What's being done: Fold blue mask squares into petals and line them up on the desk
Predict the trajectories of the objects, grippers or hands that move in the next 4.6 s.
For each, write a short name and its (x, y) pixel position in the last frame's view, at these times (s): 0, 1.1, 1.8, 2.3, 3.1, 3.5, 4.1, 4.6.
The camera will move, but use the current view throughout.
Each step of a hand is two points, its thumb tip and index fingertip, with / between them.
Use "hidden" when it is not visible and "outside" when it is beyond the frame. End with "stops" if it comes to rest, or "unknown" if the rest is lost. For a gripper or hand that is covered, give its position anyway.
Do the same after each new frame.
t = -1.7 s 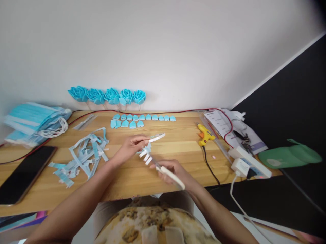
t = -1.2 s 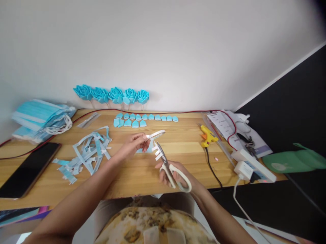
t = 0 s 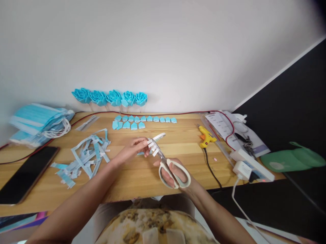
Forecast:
white-handled scissors: (168, 165) (165, 164) (166, 169) (162, 170) (162, 182) (169, 162) (168, 150) (160, 144)
thin roll of white tape: (155, 138) (147, 139) (142, 140) (142, 140) (138, 136) (139, 134) (146, 129) (144, 130)
left hand: (150, 142)/(150, 149) (150, 140)/(142, 150) (148, 142)/(151, 150) (149, 144)/(144, 155) (138, 130)/(138, 139) (141, 135)/(142, 137) (145, 137)/(143, 135) (145, 139)/(143, 136)
right hand: (169, 163)/(154, 164) (157, 167)/(157, 160) (163, 175)/(154, 169) (169, 176)/(152, 173) (157, 196)/(151, 170) (164, 166)/(165, 148) (161, 155)/(167, 138) (156, 149)/(157, 135)

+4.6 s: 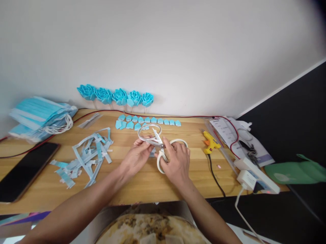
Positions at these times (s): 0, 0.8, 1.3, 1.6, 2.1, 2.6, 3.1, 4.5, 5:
white-handled scissors: (166, 148) (168, 149) (200, 150) (210, 160) (211, 166) (183, 167) (175, 169) (176, 159) (177, 162)
thin roll of white tape: (150, 133) (153, 135) (155, 132) (173, 142) (179, 142) (176, 143) stops
left hand: (151, 142)/(149, 139) (153, 143)/(151, 142) (154, 137)/(153, 135) (178, 135)/(181, 137) (189, 148)/(185, 151) (171, 156)/(172, 155) (168, 157)/(166, 160) (154, 145)/(151, 154) (158, 148)/(155, 157)
right hand: (160, 153)/(163, 138) (164, 151)/(163, 139) (195, 150)/(194, 137) (207, 160)/(204, 147) (220, 164)/(202, 160) (187, 173)/(183, 159) (176, 175)/(170, 162) (180, 157)/(175, 164) (194, 156)/(189, 156)

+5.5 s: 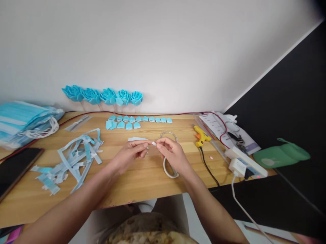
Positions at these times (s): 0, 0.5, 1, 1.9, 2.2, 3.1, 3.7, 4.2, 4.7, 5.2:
small white tape piece: (153, 143) (156, 144) (165, 137) hidden hidden hidden hidden hidden hidden hidden
left hand: (149, 143)/(154, 146) (150, 144)/(154, 143) (167, 186)/(175, 180) (166, 182)/(172, 182) (167, 180)/(173, 182) (157, 162)/(162, 162) (137, 138)/(135, 140) stops
right hand: (158, 145)/(156, 146) (163, 146)/(161, 148) (168, 135)/(169, 140) (162, 140)/(166, 142) (163, 138)/(165, 134) (177, 133)/(173, 132) (166, 162)/(160, 159) (157, 136)/(151, 134) (147, 139)/(143, 132) (146, 140)/(143, 133)

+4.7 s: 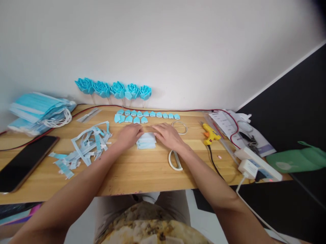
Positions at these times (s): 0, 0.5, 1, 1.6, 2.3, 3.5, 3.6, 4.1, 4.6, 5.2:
light blue mask square: (146, 139) (146, 139) (147, 140) (151, 135) (153, 130) (147, 126) (147, 126) (148, 126) (150, 128) (152, 122)
left hand: (142, 132)/(141, 134) (143, 132)/(142, 134) (144, 133)/(143, 135) (147, 133)/(148, 129) (149, 131)/(150, 132) (147, 128)/(148, 136) (147, 128)/(148, 137) (148, 131)/(147, 138) (149, 133)/(147, 140) (150, 127)/(151, 130)
right hand: (154, 133)/(151, 127) (153, 135)/(150, 128) (155, 133)/(155, 132) (154, 132)/(154, 129) (159, 125)/(158, 129) (155, 130)/(156, 131) (156, 130)/(156, 131) (156, 129)/(157, 131) (154, 133)/(152, 125) (154, 132)/(151, 126)

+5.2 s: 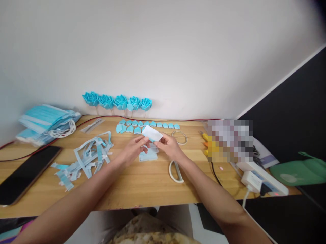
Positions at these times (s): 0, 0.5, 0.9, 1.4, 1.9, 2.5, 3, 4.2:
right hand: (154, 143)/(151, 136) (163, 139)/(158, 125) (155, 145)/(150, 146) (155, 143)/(154, 143) (153, 144)/(153, 145) (153, 145)/(152, 146) (155, 142)/(153, 144) (154, 142)/(154, 131)

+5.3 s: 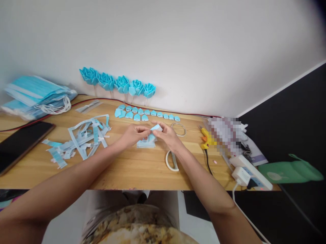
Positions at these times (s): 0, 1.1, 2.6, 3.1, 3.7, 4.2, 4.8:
left hand: (152, 131)/(150, 137) (152, 128)/(147, 136) (151, 129)/(149, 134) (149, 124)/(147, 131) (151, 126)/(148, 133) stops
right hand: (153, 131)/(152, 124) (157, 130)/(152, 130) (156, 128)/(157, 129) (152, 133)/(155, 124) (157, 129)/(155, 128) (157, 128)/(157, 129) (156, 126)/(156, 131)

